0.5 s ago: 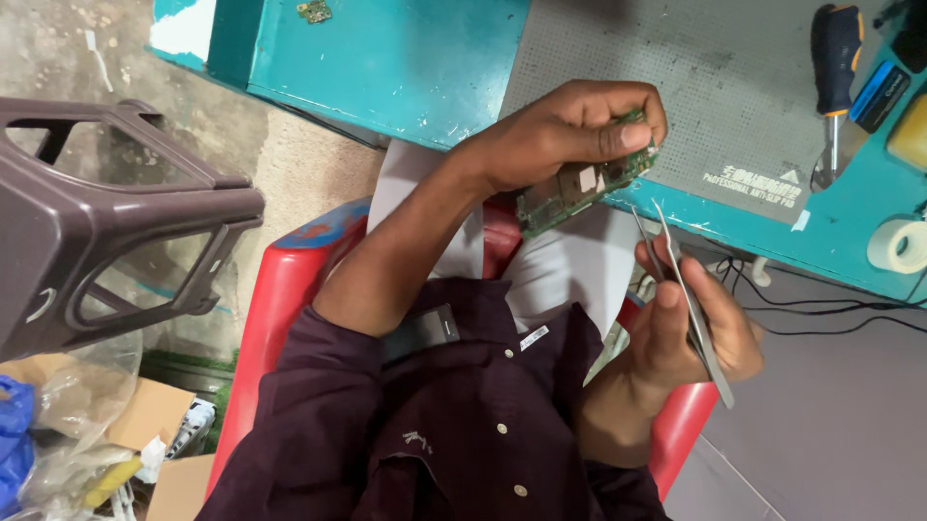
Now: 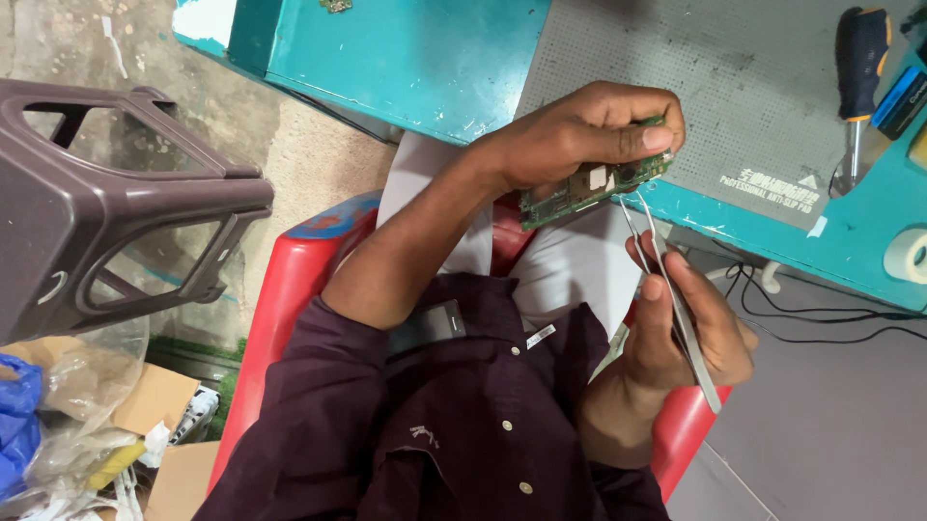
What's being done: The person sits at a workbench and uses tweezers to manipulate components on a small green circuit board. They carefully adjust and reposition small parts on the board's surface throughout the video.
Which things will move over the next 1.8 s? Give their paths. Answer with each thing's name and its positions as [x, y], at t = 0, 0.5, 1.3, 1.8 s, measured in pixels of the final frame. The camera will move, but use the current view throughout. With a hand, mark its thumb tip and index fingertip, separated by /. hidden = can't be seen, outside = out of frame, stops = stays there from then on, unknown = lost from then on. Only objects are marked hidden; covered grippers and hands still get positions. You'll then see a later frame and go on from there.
green circuit board: [594, 181] [592, 187] [588, 194] [593, 212]
metal tweezers: [676, 304] [678, 306] [678, 313] [736, 235]
left hand: [668, 139]/[650, 170] [667, 158]/[647, 180] [666, 169]/[652, 187] [648, 238]/[700, 145]
right hand: [656, 270]/[677, 253] [655, 258]/[670, 247] [645, 253]/[669, 241] [712, 209]/[720, 194]

